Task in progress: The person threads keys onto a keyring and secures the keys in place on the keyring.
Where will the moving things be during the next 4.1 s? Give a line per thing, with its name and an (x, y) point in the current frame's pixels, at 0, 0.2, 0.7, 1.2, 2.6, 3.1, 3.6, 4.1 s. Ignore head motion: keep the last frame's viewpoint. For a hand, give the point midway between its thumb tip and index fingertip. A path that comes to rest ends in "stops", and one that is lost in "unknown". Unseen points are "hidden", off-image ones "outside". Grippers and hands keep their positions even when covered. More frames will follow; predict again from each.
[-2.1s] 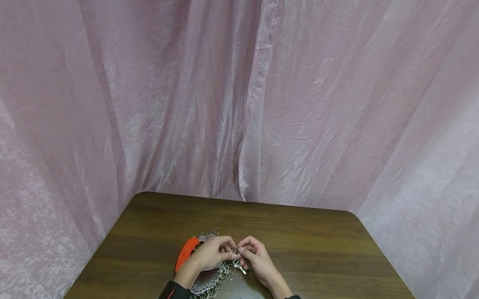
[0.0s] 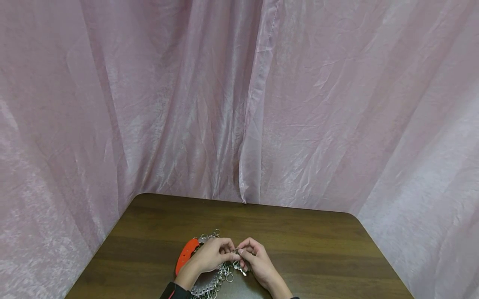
left hand: (235, 254) (234, 254) (234, 253) (235, 255) (234, 256) (231, 256) (231, 256) (226, 226)

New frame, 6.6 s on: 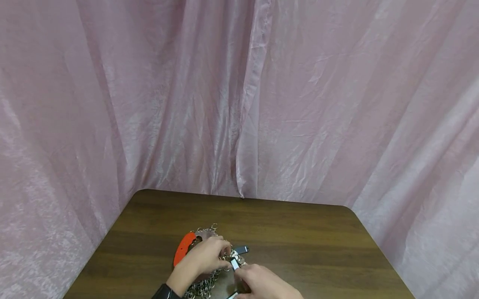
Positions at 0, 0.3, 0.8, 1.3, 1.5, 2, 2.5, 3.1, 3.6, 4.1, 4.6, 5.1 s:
key with black white-label tag: (234, 296) (233, 296) (233, 294) (245, 239) (244, 239) (242, 248) (242, 249) (243, 257) (246, 254) (247, 254) (247, 255) (244, 258)
left hand: (228, 261) (223, 270) (223, 268) (234, 239) (238, 235) (233, 251) (238, 246) (233, 245) (228, 249) (221, 264) (226, 249) (220, 242)
right hand: (235, 292) (234, 295) (240, 292) (245, 239) (245, 238) (243, 244) (238, 243) (237, 249) (242, 244) (244, 243) (243, 243) (236, 245)

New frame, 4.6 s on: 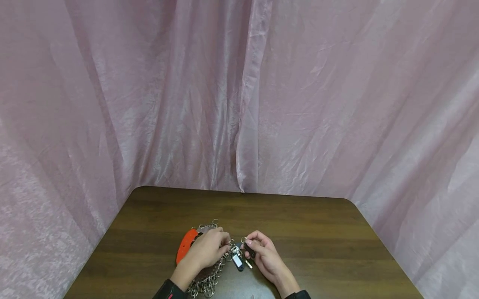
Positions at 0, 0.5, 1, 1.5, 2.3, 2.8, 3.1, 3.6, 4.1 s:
key with black white-label tag: (249, 252) (245, 255) (234, 248) stops
left hand: (227, 246) (221, 240) (221, 237) (223, 236) (221, 241) stops
right hand: (244, 240) (236, 242) (228, 239) stops

